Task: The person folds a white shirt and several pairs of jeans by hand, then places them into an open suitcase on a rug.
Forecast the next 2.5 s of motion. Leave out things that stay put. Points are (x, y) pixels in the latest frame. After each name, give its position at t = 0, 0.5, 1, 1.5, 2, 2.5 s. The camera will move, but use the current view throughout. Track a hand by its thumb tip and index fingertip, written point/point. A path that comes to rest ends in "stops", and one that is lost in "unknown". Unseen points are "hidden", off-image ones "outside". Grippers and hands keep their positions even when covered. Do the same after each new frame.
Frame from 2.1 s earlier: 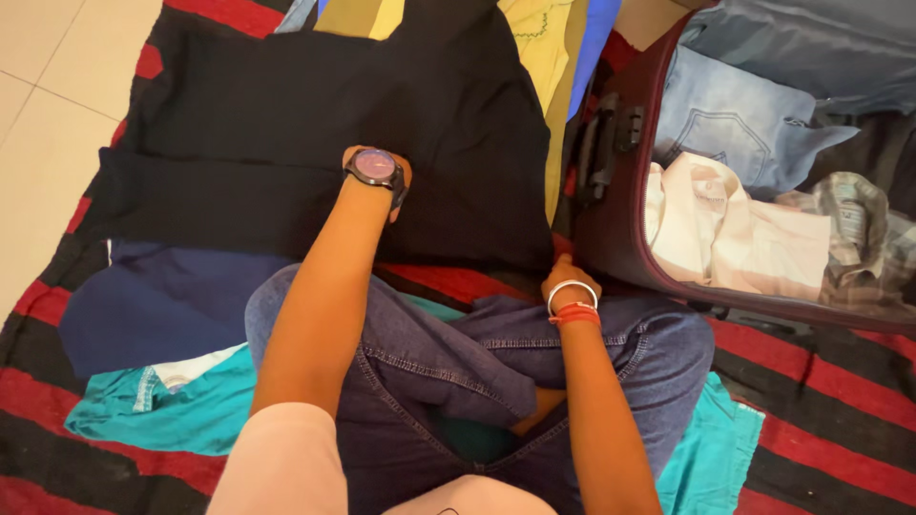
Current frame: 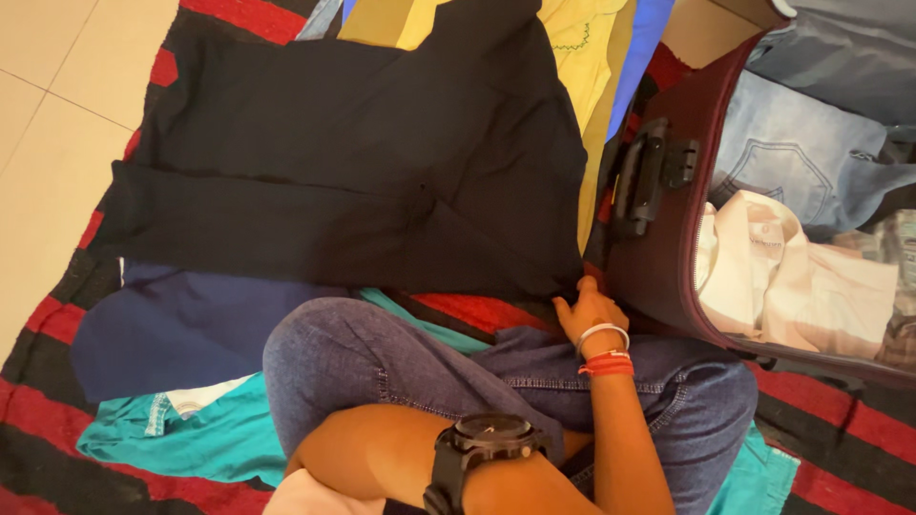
black long-sleeved shirt: (365, 164) (365, 164) (365, 164) (365, 164) (365, 164) (342, 176)
right hand: (556, 300)/(582, 287) (556, 300)/(582, 288) (557, 302)/(584, 291) (547, 269)/(569, 244) (499, 46)/outside (502, 40)/(520, 8)

